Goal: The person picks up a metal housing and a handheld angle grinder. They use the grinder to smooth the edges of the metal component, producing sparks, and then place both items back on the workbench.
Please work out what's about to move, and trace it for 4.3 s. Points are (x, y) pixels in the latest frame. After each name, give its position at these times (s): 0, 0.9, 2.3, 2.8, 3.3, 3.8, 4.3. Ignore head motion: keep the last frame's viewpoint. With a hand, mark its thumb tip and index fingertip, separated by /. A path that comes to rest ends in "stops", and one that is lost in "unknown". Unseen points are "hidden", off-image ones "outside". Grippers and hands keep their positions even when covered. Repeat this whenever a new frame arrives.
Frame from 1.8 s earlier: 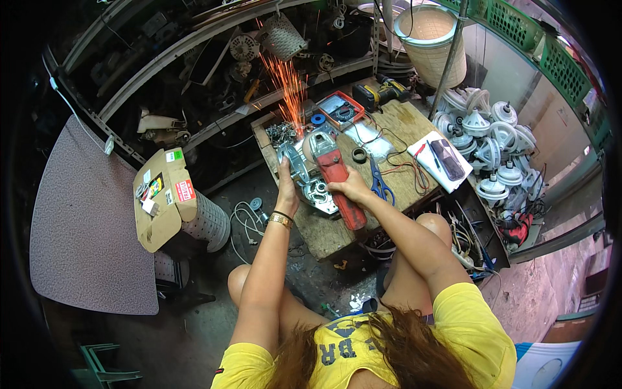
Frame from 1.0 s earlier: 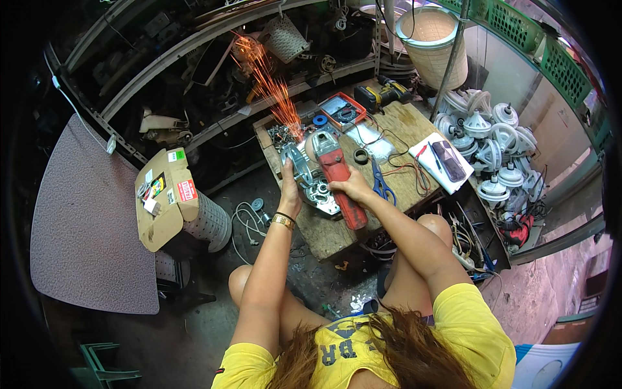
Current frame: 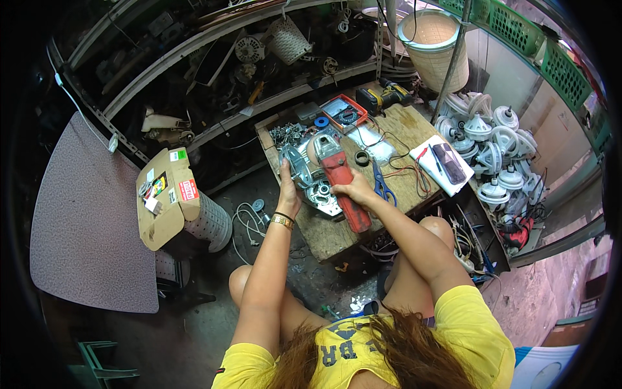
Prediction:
red angle grinder: (340, 178) (347, 170) (352, 165) (352, 167) (353, 170) (335, 184) (336, 183)
round silver metal housing: (296, 166) (272, 165) (271, 167) (287, 171) (269, 164) (282, 162) (291, 163)
left hand: (282, 158)/(300, 154) (280, 168)/(265, 154) (245, 171)/(270, 155) (293, 168)/(279, 148) (254, 156)/(272, 156) (265, 151)/(281, 148) (271, 155)/(278, 146)
right hand: (331, 190)/(339, 173) (336, 180)/(344, 165) (341, 175)/(348, 161) (342, 176)/(349, 162) (341, 180)/(349, 165) (329, 198)/(335, 179) (329, 193)/(335, 176)

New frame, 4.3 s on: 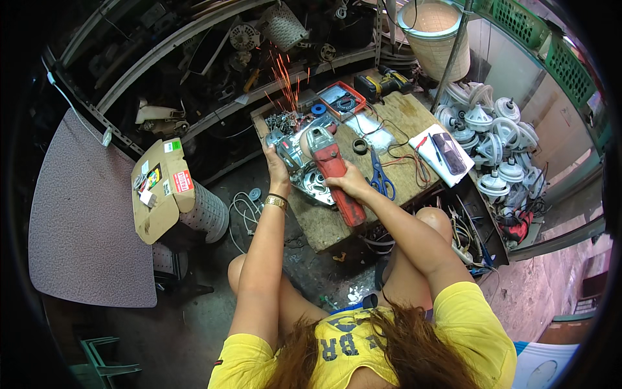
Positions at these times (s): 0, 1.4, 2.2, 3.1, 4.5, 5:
red angle grinder: (332, 171) (333, 168) (329, 158) stops
round silver metal housing: (286, 152) (289, 153) (277, 142) (286, 139) stops
left hand: (266, 144)/(272, 134) (271, 146)/(274, 134) (256, 129)/(270, 122) (272, 136)/(272, 125) stops
right hand: (325, 182)/(332, 165) (325, 179)/(334, 160) (317, 168)/(325, 153) stops

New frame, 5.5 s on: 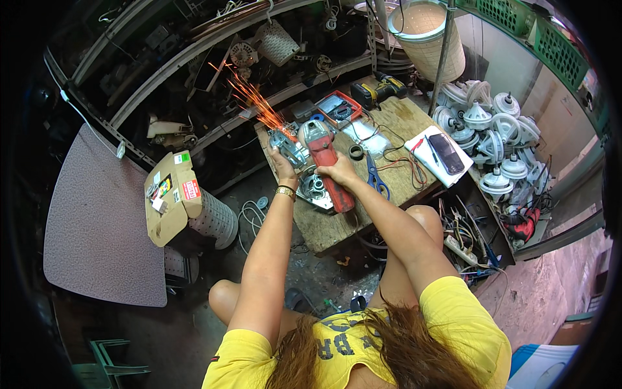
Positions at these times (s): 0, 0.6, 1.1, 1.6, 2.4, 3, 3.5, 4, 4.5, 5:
round silver metal housing: (288, 149) (284, 147) (284, 147) (286, 147) (283, 147) (262, 146) (279, 143) stops
left hand: (271, 146)/(273, 135) (267, 145)/(272, 136) (268, 145)/(276, 136) (270, 145)/(277, 136) (266, 144)/(281, 137) (255, 133)/(261, 128) (261, 134)/(281, 128) stops

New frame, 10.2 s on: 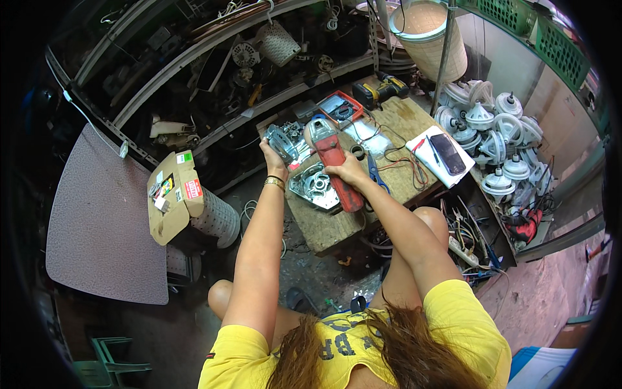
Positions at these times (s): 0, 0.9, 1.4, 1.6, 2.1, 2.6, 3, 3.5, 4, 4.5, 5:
round silver metal housing: (281, 144) (262, 158) (257, 161) (264, 160) (271, 143) (281, 141) (286, 142) stops
left hand: (261, 139)/(280, 131) (245, 163)/(262, 145) (238, 169)/(253, 148) (243, 166)/(261, 147) (268, 131)/(269, 120) (266, 132)/(273, 123) (267, 133)/(278, 124) stops

